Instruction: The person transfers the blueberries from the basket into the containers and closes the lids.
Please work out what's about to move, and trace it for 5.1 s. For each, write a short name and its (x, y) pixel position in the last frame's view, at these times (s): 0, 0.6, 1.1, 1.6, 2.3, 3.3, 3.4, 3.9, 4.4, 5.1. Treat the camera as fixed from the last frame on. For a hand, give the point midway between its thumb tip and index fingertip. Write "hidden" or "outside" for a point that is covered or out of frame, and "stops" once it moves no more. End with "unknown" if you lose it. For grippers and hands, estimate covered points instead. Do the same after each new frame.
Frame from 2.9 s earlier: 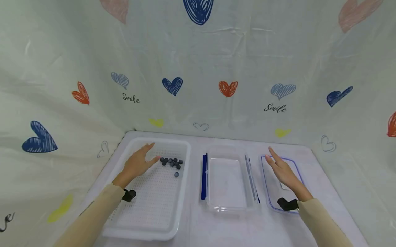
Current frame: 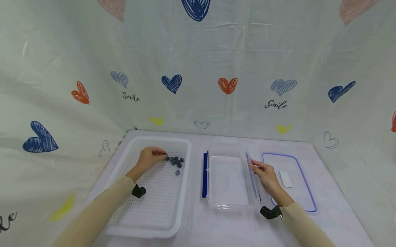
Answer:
dark blueberry: (165, 154) (174, 146) (190, 143) (203, 143) (216, 147) (226, 165) stops
left hand: (163, 156) (171, 147) (187, 143) (199, 143) (212, 148) (218, 149) (217, 149) (208, 142) (195, 137) (179, 148)

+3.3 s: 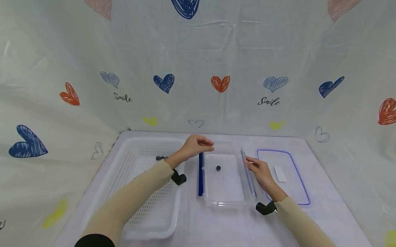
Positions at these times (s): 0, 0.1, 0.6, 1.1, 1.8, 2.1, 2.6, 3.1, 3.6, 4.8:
pale blueberry: (173, 172) (173, 172) (173, 172) (173, 172) (173, 172) (173, 172) (173, 172) (173, 172) (174, 171) (173, 159)
left hand: (212, 148) (212, 147) (202, 141) (189, 136) (173, 148) (170, 156) (170, 166) (171, 171) (171, 174) (169, 165)

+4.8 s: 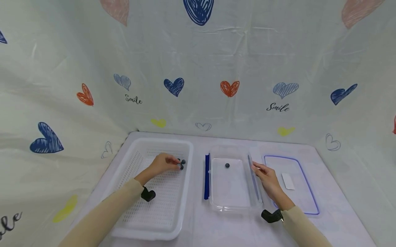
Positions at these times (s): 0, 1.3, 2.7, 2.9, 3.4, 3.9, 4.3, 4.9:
pale blueberry: (180, 162) (192, 144) (217, 148) (219, 148) (215, 199) stops
left hand: (177, 167) (190, 146) (216, 149) (218, 150) (218, 149) (208, 143) (196, 141) (178, 144)

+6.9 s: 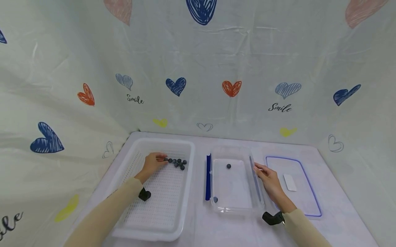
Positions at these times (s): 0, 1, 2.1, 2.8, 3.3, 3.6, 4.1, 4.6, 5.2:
dark blueberry: (166, 159) (166, 157) (175, 145) (196, 146) (213, 149) (218, 151) (223, 154) (242, 167) (242, 167)
left hand: (164, 161) (163, 159) (172, 147) (195, 147) (212, 151) (217, 152) (221, 154) (219, 151) (207, 144)

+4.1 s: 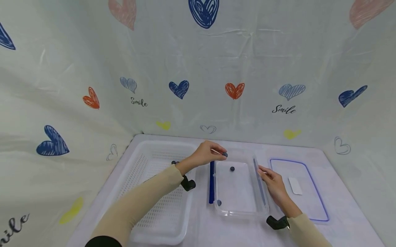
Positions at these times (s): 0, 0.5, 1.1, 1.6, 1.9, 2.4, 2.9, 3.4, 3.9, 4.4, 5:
dark blueberry: (226, 155) (247, 169) stops
dark blueberry: (173, 163) (173, 163) (173, 163) (173, 163) (173, 163) (173, 163) (173, 163) (173, 163) (173, 162) (173, 162) (173, 154)
left hand: (225, 157) (222, 153) (210, 147) (192, 144) (181, 147) (170, 153) (168, 157) (170, 161) (171, 163) (171, 163) (170, 155)

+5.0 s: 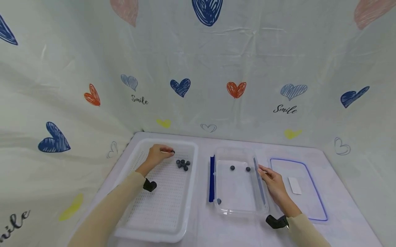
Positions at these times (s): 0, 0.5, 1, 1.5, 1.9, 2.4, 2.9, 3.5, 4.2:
dark blueberry: (173, 152) (178, 145) (193, 143) (209, 143) (219, 144) (226, 148) (230, 152) (251, 193) (251, 193)
left hand: (170, 153) (175, 146) (190, 143) (206, 144) (216, 144) (221, 148) (224, 149) (221, 145) (200, 138)

